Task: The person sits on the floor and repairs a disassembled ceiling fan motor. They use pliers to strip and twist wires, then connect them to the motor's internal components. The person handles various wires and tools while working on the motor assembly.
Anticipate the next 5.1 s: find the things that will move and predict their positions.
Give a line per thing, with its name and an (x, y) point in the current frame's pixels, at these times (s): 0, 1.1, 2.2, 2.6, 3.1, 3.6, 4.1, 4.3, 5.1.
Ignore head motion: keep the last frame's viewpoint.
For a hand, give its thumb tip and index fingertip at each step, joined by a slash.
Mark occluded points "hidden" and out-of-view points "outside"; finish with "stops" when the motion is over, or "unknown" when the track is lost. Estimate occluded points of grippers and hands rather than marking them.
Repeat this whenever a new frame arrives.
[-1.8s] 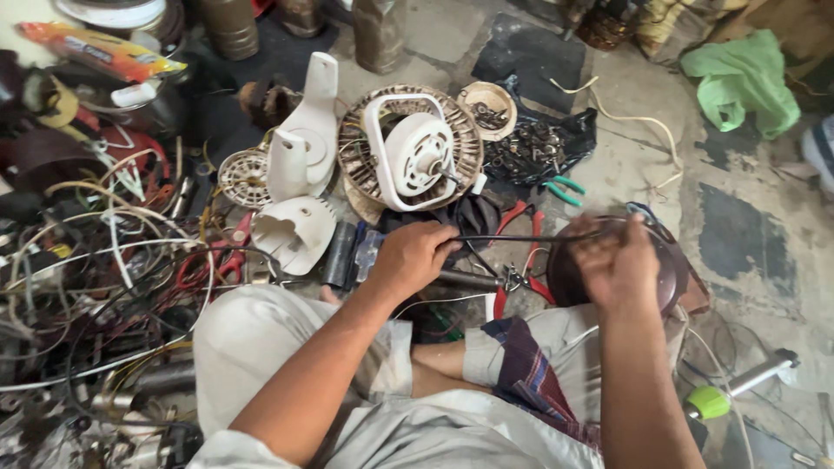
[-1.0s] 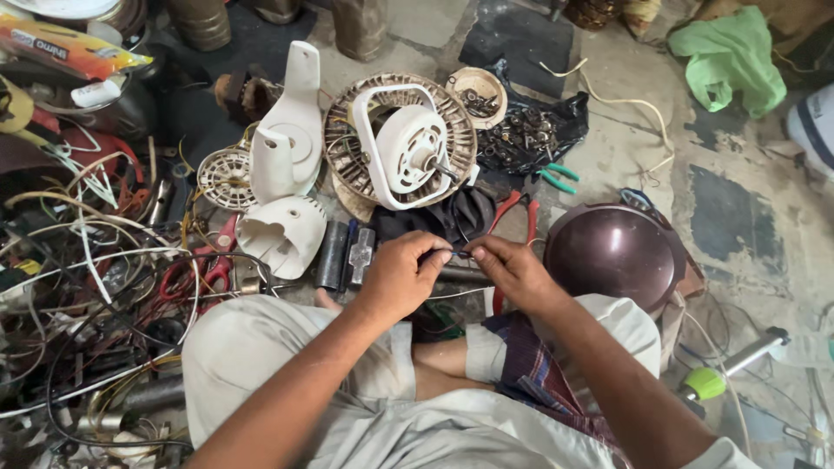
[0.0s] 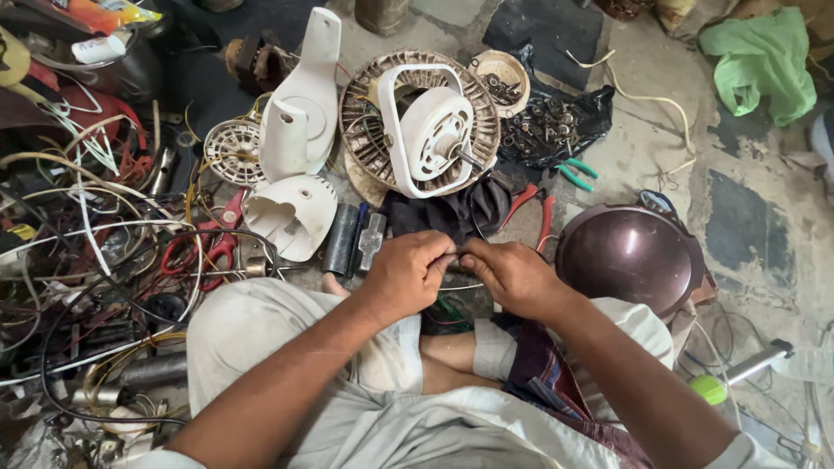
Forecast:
black-sleeved cable with red and blue wires: (457, 255) (450, 264) (535, 283) (522, 235) (557, 237) (559, 263) (548, 264) (558, 261) (529, 266)
left hand: (451, 257)/(447, 254) (444, 260)/(435, 256) (467, 317)/(508, 235) (548, 204)/(557, 180) (562, 248)/(604, 211) (566, 263)/(609, 212) (551, 262)/(583, 196) (555, 255)/(571, 220) (518, 264)/(535, 255)
right hand: (466, 264)/(468, 259) (457, 272)/(471, 267) (555, 265)/(574, 230) (500, 278)/(508, 257) (527, 278)/(542, 248) (554, 273)/(575, 242) (550, 272)/(585, 240) (563, 273)/(595, 240) (529, 269)/(556, 245)

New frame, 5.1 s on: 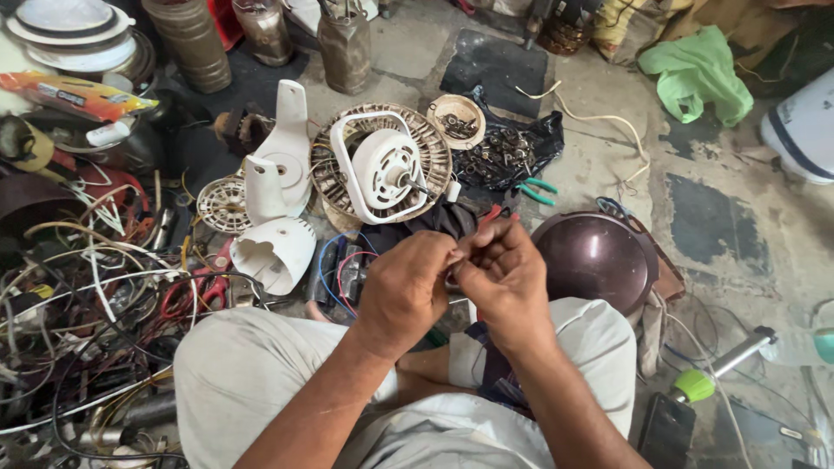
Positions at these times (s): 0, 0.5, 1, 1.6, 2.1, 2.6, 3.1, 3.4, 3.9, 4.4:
black-sleeved cable with red and blue wires: (456, 261) (441, 230) (410, 249) (546, 112) (342, 237) (250, 240) (241, 226) (154, 259) (135, 177) (218, 186)
left hand: (444, 260)/(450, 247) (432, 209)/(428, 208) (293, 92)/(316, 100) outside (12, 185)/(38, 186) outside outside outside outside (158, 114)/(154, 111)
right hand: (462, 266)/(480, 241) (462, 247)/(442, 241) (432, 268)/(417, 277) (616, 148)/(617, 147) (605, 250)/(591, 240) (550, 254)/(544, 243) (476, 237)/(476, 226) (410, 268)/(411, 261) (350, 307)/(344, 295) (377, 215)/(404, 173)

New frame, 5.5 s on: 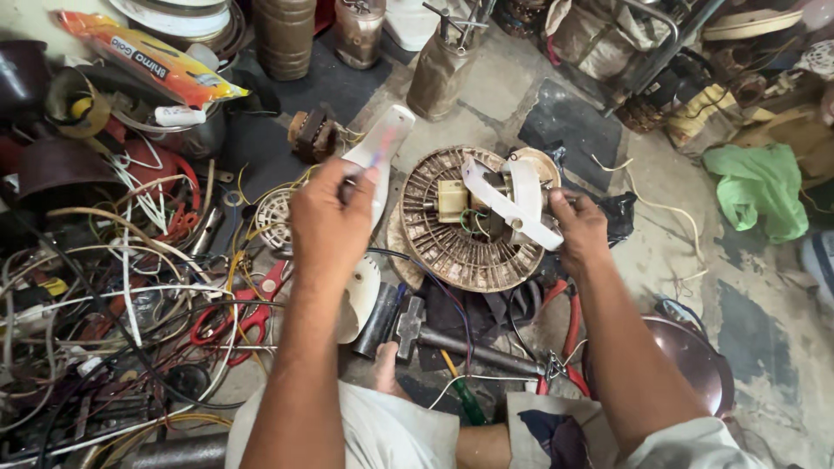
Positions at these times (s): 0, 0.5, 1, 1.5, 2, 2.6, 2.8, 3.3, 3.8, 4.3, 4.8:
black-sleeved cable with red and blue wires: (397, 255) (414, 272) (372, 261) (352, 274) (358, 279) (337, 280) (336, 280) (328, 282) (327, 281) (322, 281) (316, 279)
left hand: (376, 173)/(368, 174) (428, 212)/(433, 204) (497, 312)/(489, 306) (468, 247)/(444, 245) (489, 233)/(484, 207) (472, 235)/(467, 220) (482, 232)/(464, 233) (463, 234)/(460, 231) (455, 231)/(454, 226) (454, 243)/(451, 236) (457, 239)/(449, 225)
right hand: (555, 194)/(552, 194) (568, 277)/(565, 261) (547, 297)/(539, 281) (606, 331)/(607, 318) (559, 351)/(557, 344) (545, 364)/(544, 355) (542, 365)/(542, 358) (543, 367)/(543, 358) (543, 367)/(542, 358) (542, 367)/(541, 360) (528, 362)/(528, 353)

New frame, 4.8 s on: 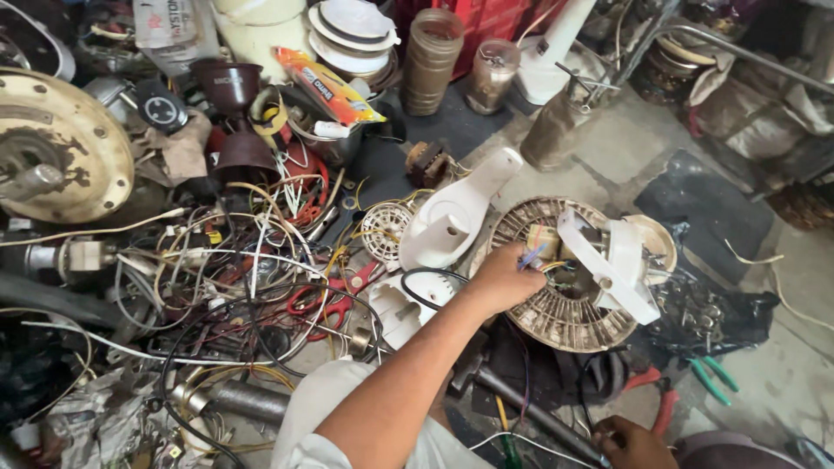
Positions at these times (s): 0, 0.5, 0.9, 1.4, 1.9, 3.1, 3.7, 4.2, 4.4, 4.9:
black-sleeved cable with red and blue wires: (407, 279) (403, 278) (405, 280) (493, 292) (492, 293) (482, 285) (446, 275) (451, 277) (453, 276) (466, 281)
left hand: (538, 275)/(533, 263) (532, 273)/(531, 265) (528, 268)/(523, 262) (502, 229)/(501, 231) (511, 233)/(507, 239) (475, 208)/(472, 197) (387, 190)/(367, 169) (399, 187)/(389, 170) (397, 189)/(394, 173) (435, 202)/(432, 178)

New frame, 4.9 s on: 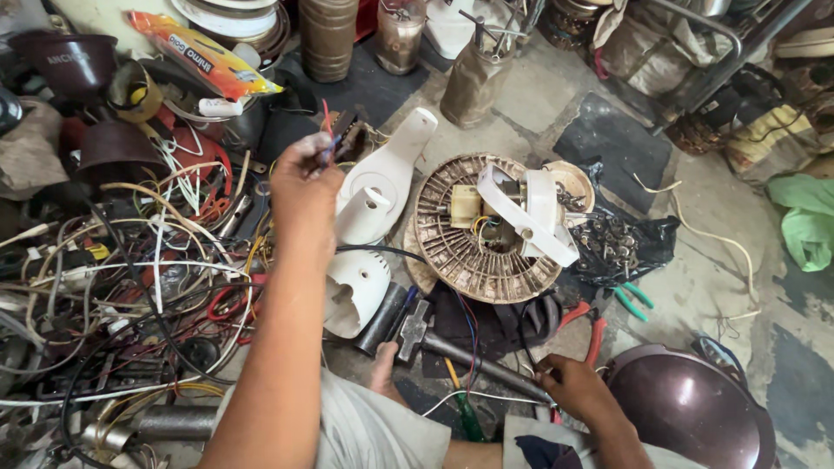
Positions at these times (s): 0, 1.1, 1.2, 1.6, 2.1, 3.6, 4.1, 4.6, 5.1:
black-sleeved cable with red and blue wires: (387, 249) (335, 255) (335, 255) (333, 258) (331, 258) (326, 255) (327, 260) (356, 254) (354, 255)
left hand: (340, 168)/(331, 141) (464, 223)/(460, 219) (463, 219)/(462, 216) (469, 220)/(462, 228) (458, 230)/(455, 225) (452, 262)/(444, 253) (443, 231)/(434, 222) (489, 228)/(474, 235) (468, 216)/(464, 219)
right hand: (537, 376)/(540, 368) (538, 374)/(543, 367) (538, 375)/(541, 368) (538, 375)/(544, 368) (539, 376)/(541, 370) (475, 271)/(471, 272) (545, 318)/(541, 316) (542, 383)/(541, 373) (540, 384)/(538, 379)

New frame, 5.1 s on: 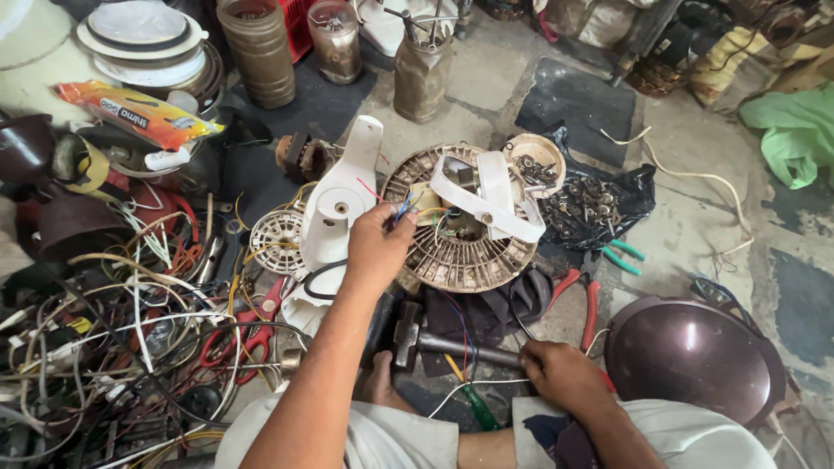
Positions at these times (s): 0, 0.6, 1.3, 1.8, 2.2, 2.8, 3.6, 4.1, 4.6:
black-sleeved cable with red and blue wires: (310, 279) (309, 279) (305, 279) (299, 281) (298, 283) (410, 274) (403, 266) (397, 263) (381, 216)
left hand: (414, 217)/(412, 220) (418, 222)/(415, 236) (403, 219)/(395, 218) (403, 228)/(403, 210) (399, 225)/(399, 214) (381, 210)/(380, 198) (364, 195)/(361, 196) (386, 207)/(383, 199) (404, 218)/(409, 215)
right hand: (526, 362)/(526, 358) (524, 363)/(525, 359) (522, 365)/(525, 361) (520, 364)/(523, 359) (523, 364)/(523, 358) (554, 356)/(561, 323) (502, 379)/(505, 372) (552, 343)/(563, 337) (567, 383)/(595, 362)

